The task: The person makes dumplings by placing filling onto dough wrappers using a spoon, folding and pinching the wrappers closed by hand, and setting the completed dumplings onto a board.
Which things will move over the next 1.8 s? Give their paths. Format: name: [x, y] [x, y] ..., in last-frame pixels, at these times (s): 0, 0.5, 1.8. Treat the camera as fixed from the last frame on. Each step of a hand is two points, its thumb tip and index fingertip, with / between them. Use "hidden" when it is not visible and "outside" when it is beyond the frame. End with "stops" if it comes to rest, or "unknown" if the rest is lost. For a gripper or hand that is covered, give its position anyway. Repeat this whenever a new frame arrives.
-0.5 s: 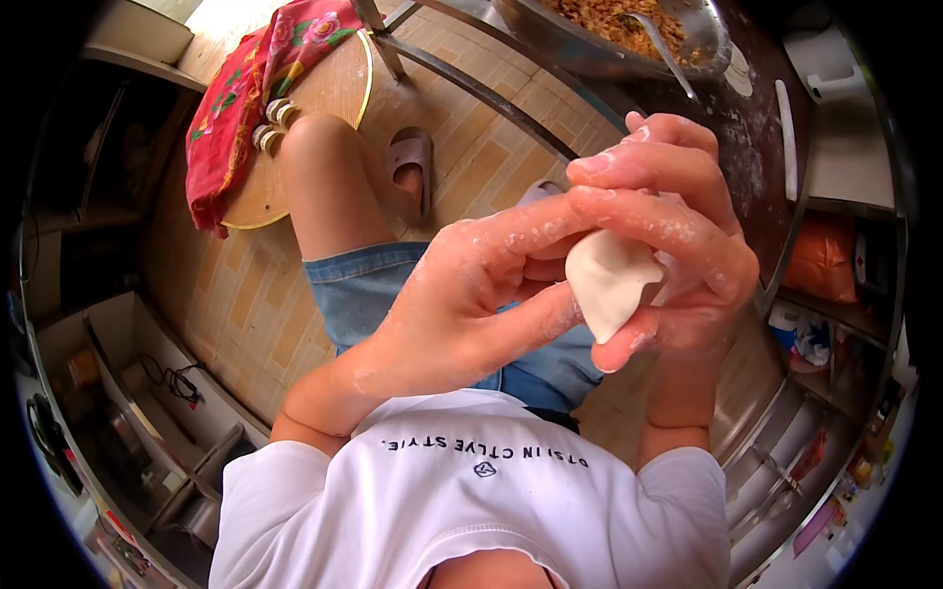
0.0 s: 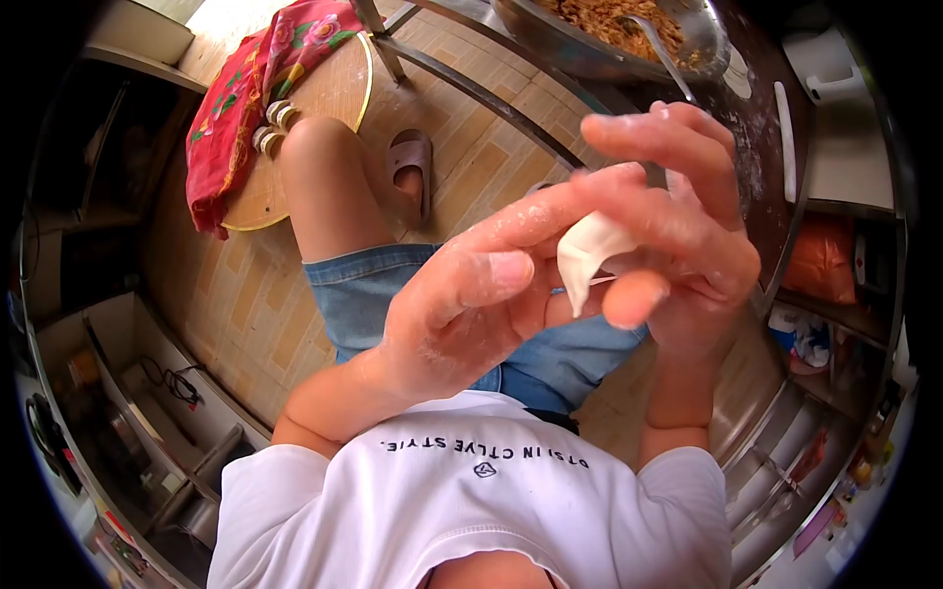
white dough dumpling: [592, 255] [585, 249] [586, 309]
left hand: [535, 225]/[617, 176] [553, 231]/[605, 168] [442, 132]/[632, 239]
right hand: [604, 325]/[588, 227] [598, 276]/[597, 204] [609, 349]/[617, 276]

